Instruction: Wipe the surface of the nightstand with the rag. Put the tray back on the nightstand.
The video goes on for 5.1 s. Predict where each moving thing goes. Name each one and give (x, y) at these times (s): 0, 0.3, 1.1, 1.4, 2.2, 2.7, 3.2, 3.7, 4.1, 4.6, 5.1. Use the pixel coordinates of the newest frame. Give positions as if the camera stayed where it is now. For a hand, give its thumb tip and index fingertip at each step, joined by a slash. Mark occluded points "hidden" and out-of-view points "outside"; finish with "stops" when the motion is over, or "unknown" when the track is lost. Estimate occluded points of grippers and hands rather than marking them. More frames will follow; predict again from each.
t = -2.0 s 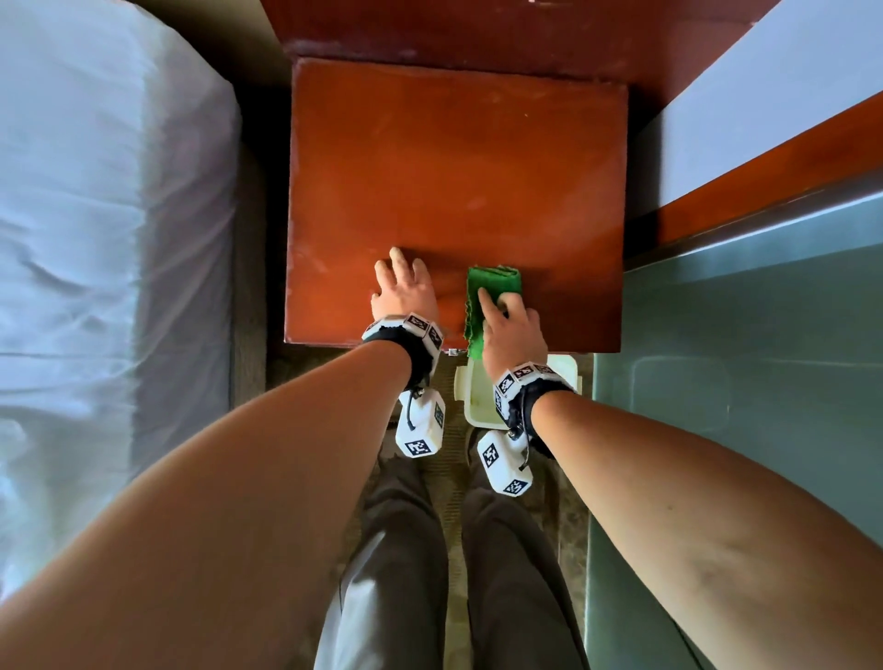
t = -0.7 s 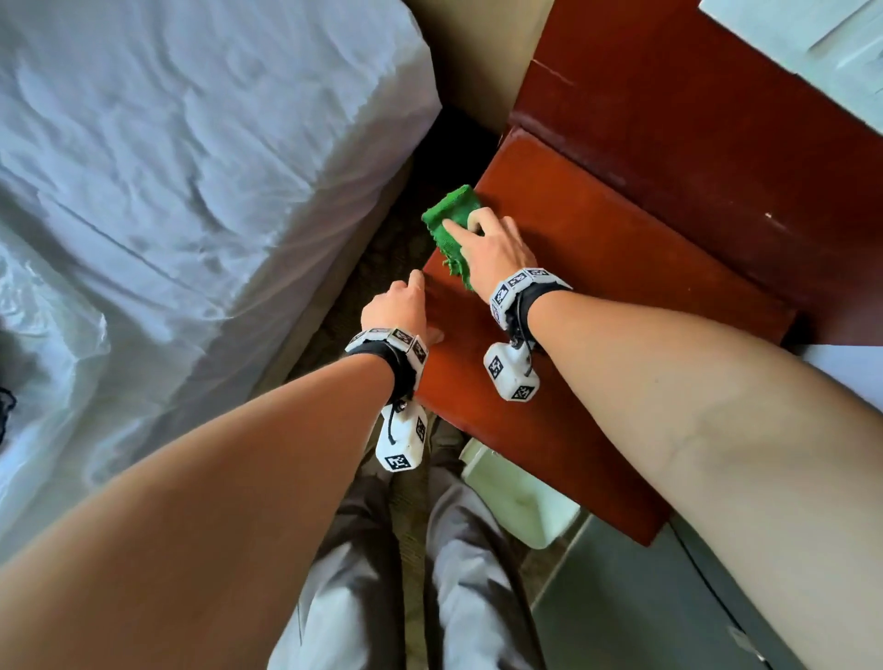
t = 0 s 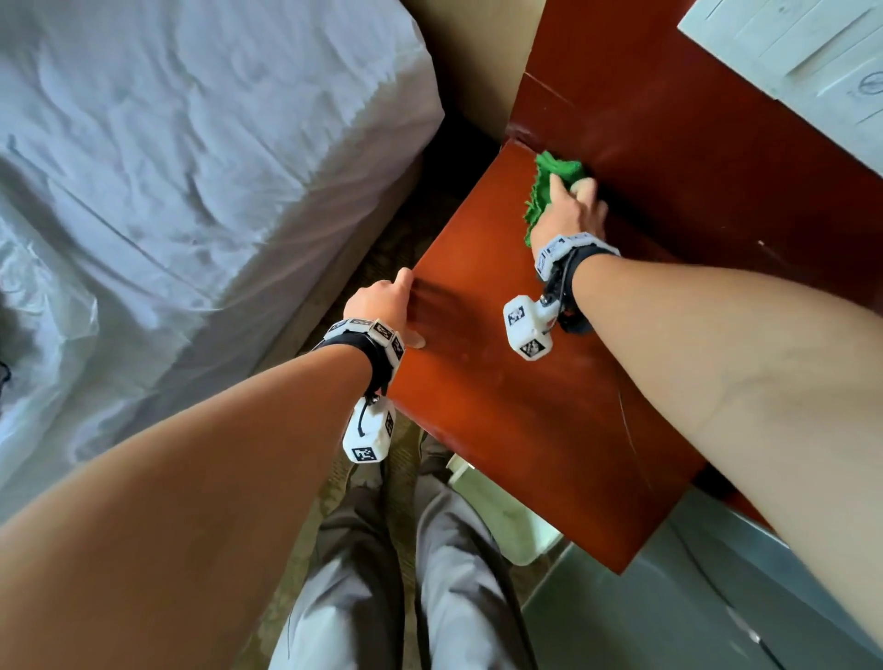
green rag: (549, 187) (559, 186) (497, 217) (473, 248) outside outside outside outside outside outside outside
round metal tray with glasses, ashtray and card: outside outside outside outside outside outside outside outside (3, 347) outside outside
left hand: (421, 345)/(404, 282) (421, 345)/(403, 283) (422, 345)/(406, 283) (420, 325)/(402, 285) outside outside outside outside outside outside outside
right hand: (560, 222)/(555, 179) (567, 228)/(564, 178) (509, 246)/(497, 215) (491, 256)/(473, 236) outside outside outside outside outside outside outside

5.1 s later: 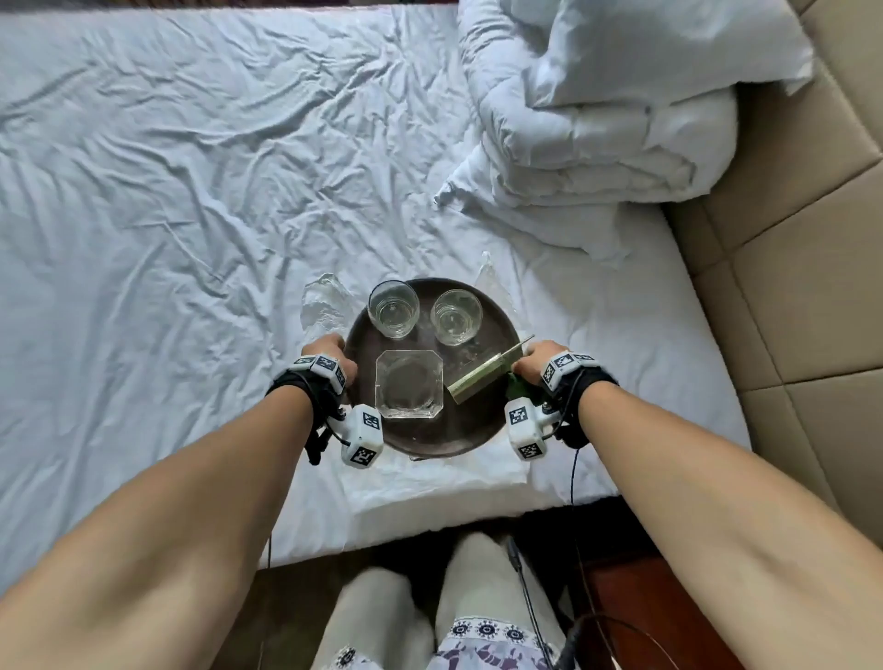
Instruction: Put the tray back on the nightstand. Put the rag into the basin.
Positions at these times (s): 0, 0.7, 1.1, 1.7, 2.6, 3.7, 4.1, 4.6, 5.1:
green rag: (516, 387) (712, 529) outside outside outside outside outside outside outside
round metal tray with glasses, ashtray and card: (433, 366) (624, 460) (784, 638) outside outside outside stops
left hand: (346, 376)/(344, 362) (543, 435)/(549, 418) (713, 569)/(708, 545) outside/(796, 661) (739, 631)/(732, 621) (742, 654)/(735, 634) outside outside outside
right hand: (514, 372)/(522, 375) (733, 489)/(726, 521) outside outside outside outside outside outside outside

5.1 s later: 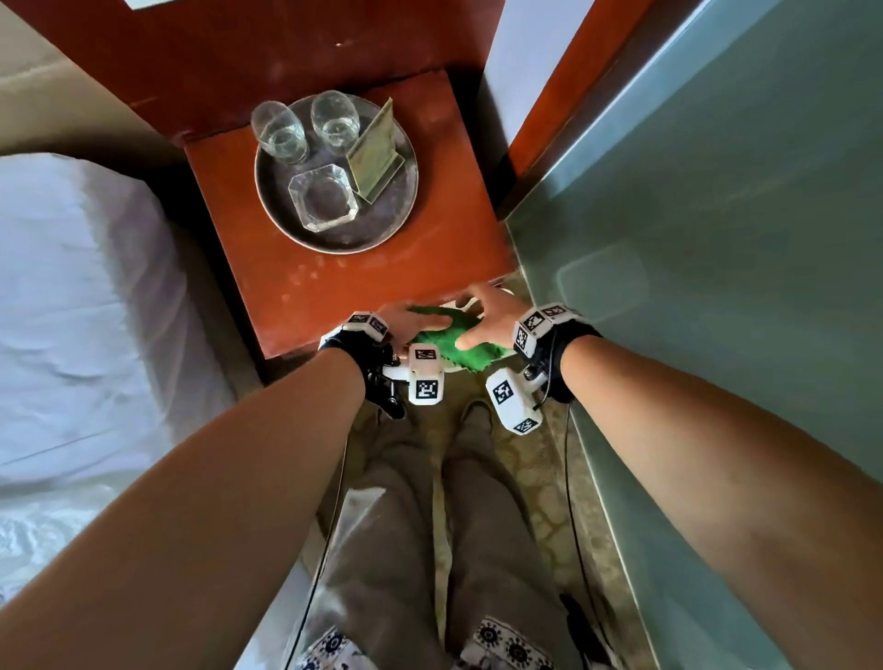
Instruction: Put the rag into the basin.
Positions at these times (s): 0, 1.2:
green rag: (457, 338) (479, 333)
left hand: (450, 318)/(436, 321) (464, 330)/(461, 330)
right hand: (457, 348)/(459, 308) (498, 327)/(492, 316)

